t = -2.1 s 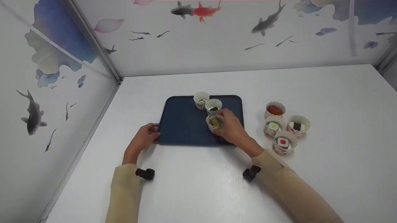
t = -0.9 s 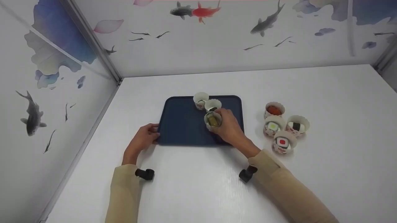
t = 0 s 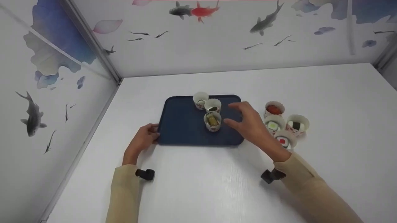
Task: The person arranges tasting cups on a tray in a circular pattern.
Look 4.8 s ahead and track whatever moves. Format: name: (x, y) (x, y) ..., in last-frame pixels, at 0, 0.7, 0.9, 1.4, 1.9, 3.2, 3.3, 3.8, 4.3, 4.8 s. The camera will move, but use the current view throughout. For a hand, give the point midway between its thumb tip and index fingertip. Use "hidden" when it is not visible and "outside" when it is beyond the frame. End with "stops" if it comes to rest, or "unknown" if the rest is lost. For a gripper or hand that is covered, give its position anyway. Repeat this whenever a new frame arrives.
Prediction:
paper cup with seaweed-banded white sushi: (297, 125) (297, 125) (297, 125) (297, 125) (297, 125) (297, 125) (296, 124) (299, 116) (290, 115) (275, 123)
right hand: (230, 114) (270, 110) (282, 109) (301, 108) (300, 118) (295, 124) (295, 123) (298, 115) (289, 114) (275, 121)

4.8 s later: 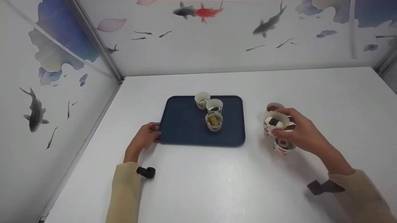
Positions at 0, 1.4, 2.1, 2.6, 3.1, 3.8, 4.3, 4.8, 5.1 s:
paper cup with seaweed-banded white sushi: (276, 124) (208, 137) (198, 132) stops
right hand: (276, 122) (211, 137) (203, 132) (206, 130) (207, 131) (244, 122) (265, 122) (276, 129) (279, 134)

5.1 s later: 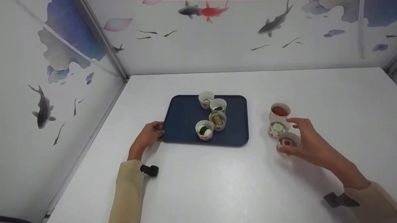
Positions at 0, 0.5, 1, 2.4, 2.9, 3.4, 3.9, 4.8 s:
paper cup with red-centered sushi roll: (288, 143) (288, 143) (287, 143) (269, 140) (244, 135) (219, 126) (199, 123) (189, 117)
right hand: (284, 135) (286, 138) (288, 139) (270, 141) (246, 135) (220, 126) (201, 123) (191, 116)

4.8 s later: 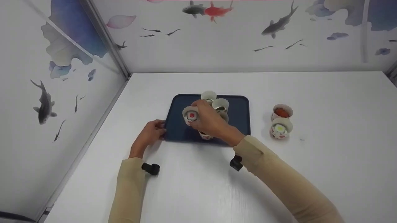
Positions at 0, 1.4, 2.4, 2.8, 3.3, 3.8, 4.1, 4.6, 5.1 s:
right hand: (194, 115) (192, 121) (202, 116) (225, 107) (258, 105) (279, 113) (281, 115) (281, 120) (283, 122)

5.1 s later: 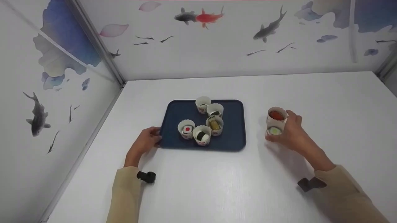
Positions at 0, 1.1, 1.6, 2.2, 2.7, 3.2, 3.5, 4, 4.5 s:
paper cup with green-centered sushi roll: (275, 131) (273, 129) (266, 126) (254, 125) (238, 121) (221, 112) (212, 111) (196, 111) (191, 105)
right hand: (278, 124) (275, 130) (268, 127) (255, 127) (240, 121) (222, 112) (213, 110) (198, 110) (193, 105)

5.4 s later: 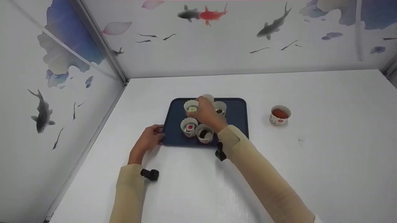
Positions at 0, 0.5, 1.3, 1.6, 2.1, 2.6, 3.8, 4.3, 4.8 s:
right hand: (195, 107) (193, 111) (194, 106) (202, 101) (225, 98) (250, 96) (276, 110) (280, 111) (281, 113)

